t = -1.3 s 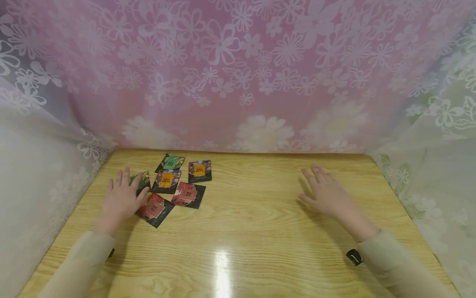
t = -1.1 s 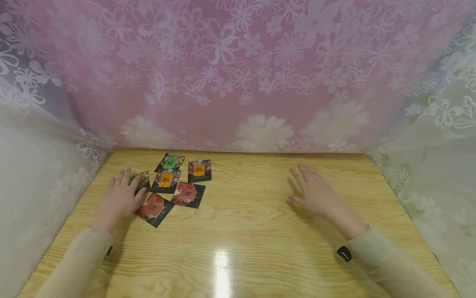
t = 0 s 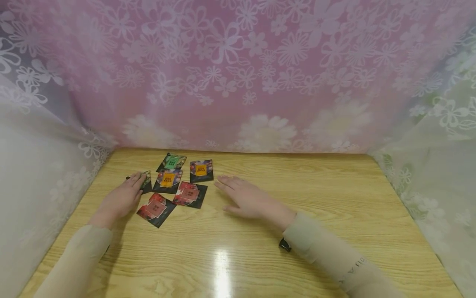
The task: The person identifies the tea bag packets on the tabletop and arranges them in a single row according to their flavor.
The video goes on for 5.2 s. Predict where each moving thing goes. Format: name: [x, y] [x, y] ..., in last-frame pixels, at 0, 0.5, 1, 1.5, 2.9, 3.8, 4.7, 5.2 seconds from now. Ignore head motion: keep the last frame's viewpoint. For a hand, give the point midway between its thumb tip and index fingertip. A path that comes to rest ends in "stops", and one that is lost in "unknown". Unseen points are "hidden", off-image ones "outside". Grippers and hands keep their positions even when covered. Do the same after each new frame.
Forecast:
red and black tea packet: [190, 195] [190, 195] [189, 195] [205, 195] [290, 180] [332, 182] [349, 184] [350, 184]
right hand: [224, 194] [201, 198] [192, 199] [208, 198] [291, 183] [333, 183] [348, 183] [323, 181]

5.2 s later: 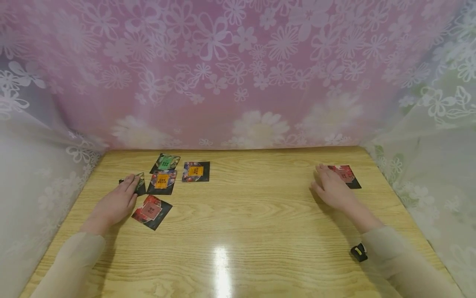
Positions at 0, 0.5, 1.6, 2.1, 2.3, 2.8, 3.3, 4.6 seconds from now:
red and black tea packet: [152, 212] [152, 212] [152, 212] [152, 212] [152, 213] [155, 215] [167, 214] [229, 194]
right hand: [317, 174] [272, 179] [178, 206] [159, 215] [156, 218] [160, 223] [174, 222] [235, 202]

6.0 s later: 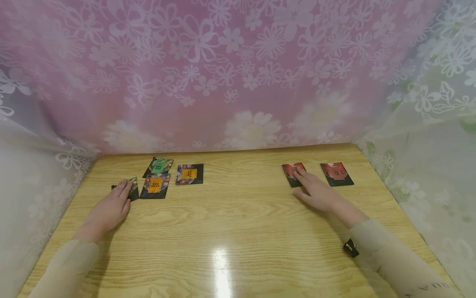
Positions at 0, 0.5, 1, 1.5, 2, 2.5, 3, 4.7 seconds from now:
orange and purple tea packet: [190, 174] [190, 174] [190, 174] [190, 174] [190, 174] [190, 174] [190, 174] [233, 180]

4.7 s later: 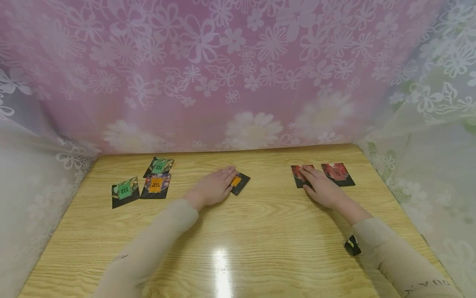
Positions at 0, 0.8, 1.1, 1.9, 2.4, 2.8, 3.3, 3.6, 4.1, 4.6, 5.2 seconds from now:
orange and purple tea packet: [234, 180] [252, 186] [254, 184] [264, 182] [271, 180] stops
left hand: [241, 179] [259, 181] [263, 185] [274, 181] [280, 181] [283, 180] [284, 180] [283, 180] [253, 180] [214, 178] [177, 186]

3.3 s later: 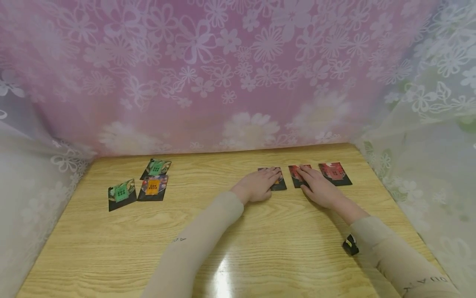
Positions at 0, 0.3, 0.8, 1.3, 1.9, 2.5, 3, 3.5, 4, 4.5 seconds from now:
orange and purple tea packet: [152, 188] [152, 188] [152, 188] [152, 188] [153, 188] [153, 188] [160, 187] [175, 185] [194, 184] [215, 182]
left hand: [281, 180] [281, 180] [251, 180] [211, 179] [174, 187] [165, 189] [173, 188] [187, 186] [206, 184] [227, 182]

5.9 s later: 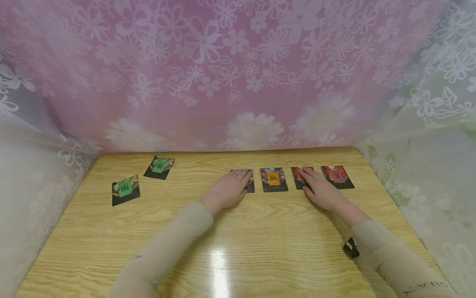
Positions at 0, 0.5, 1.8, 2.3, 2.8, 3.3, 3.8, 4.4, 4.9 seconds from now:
green and black tea packet: [159, 167] [159, 167] [159, 167] [159, 167] [160, 168] [166, 172] [184, 178] [202, 181] [211, 182]

